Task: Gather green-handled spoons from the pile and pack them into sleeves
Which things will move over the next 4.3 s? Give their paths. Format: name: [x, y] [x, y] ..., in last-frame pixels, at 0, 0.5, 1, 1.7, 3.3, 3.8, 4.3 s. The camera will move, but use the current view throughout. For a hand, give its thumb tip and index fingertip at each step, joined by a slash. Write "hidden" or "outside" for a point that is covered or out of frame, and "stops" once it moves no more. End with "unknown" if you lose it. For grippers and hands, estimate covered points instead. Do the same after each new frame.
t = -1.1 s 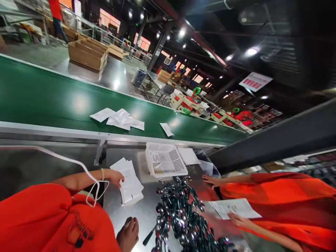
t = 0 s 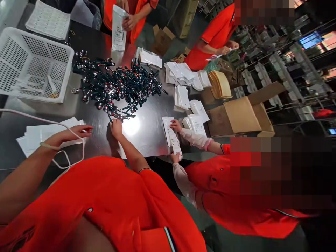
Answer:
bunch of green-handled spoons: [114, 115] [117, 114] [116, 120] [121, 121] [98, 135] [96, 145] [95, 145]
right hand: [111, 124]/[112, 122] [120, 120]/[118, 116] [119, 129]/[121, 128] [118, 125]/[124, 123] [101, 142]/[99, 144] [95, 142]/[99, 140] [121, 121]/[120, 121]

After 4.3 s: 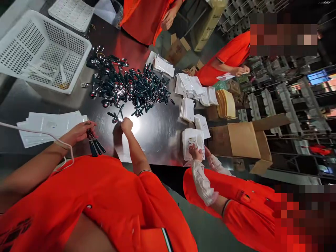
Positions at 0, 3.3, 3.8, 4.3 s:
bunch of green-handled spoons: [94, 143] hidden [93, 134] [95, 133]
small bunch of green-handled spoons: hidden [114, 124] [105, 131] [104, 139]
right hand: [123, 122]/[123, 121] [110, 123]/[112, 124] [98, 135]/[98, 131] [95, 136]/[97, 130]

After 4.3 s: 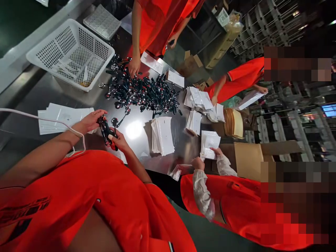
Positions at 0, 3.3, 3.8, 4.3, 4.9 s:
bunch of green-handled spoons: [105, 130] [111, 114] [110, 117] [107, 124] [107, 128]
right hand: [105, 134]/[107, 128] [105, 119]/[116, 107] [103, 121]/[110, 111] [119, 120]/[116, 119] unknown

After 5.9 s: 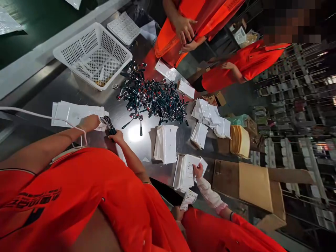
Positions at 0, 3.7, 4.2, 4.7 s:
white packing sleeve: [89, 118] [120, 136] [122, 133] [123, 133]
left hand: [99, 122]/[98, 124] [125, 128]/[121, 128] [120, 123]/[119, 122] [119, 121]/[116, 119]
right hand: [108, 137]/[110, 135] [118, 122]/[119, 120] [165, 126]/[161, 128] [129, 124]/[130, 127]

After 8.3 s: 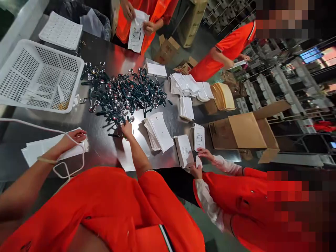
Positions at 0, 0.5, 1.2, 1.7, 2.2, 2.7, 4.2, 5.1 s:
bunch of green-handled spoons: [121, 124] [119, 130] [110, 139] [107, 140] [101, 146] [97, 147] hidden [89, 155]
left hand: [88, 137]/[86, 134] [101, 136]/[97, 132] [94, 117]/[91, 121] [88, 118]/[87, 127] unknown
right hand: [120, 124]/[121, 122] [122, 128]/[124, 126] [106, 145]/[108, 142] [110, 146]/[109, 139] [103, 147]/[103, 145] [109, 142]/[111, 143] [106, 150]/[102, 141] [123, 137]/[122, 137]

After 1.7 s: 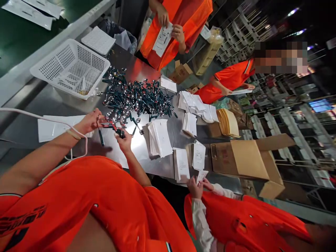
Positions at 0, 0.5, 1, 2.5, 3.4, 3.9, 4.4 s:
bunch of green-handled spoons: [112, 129] [106, 132] [102, 132] hidden [92, 138] [95, 141] [94, 141]
right hand: [113, 134]/[113, 129] [107, 133]/[108, 133] [113, 132]/[114, 133] [107, 140]/[106, 130] [125, 134]/[124, 134] [118, 132]/[114, 132] [112, 121]/[110, 116]

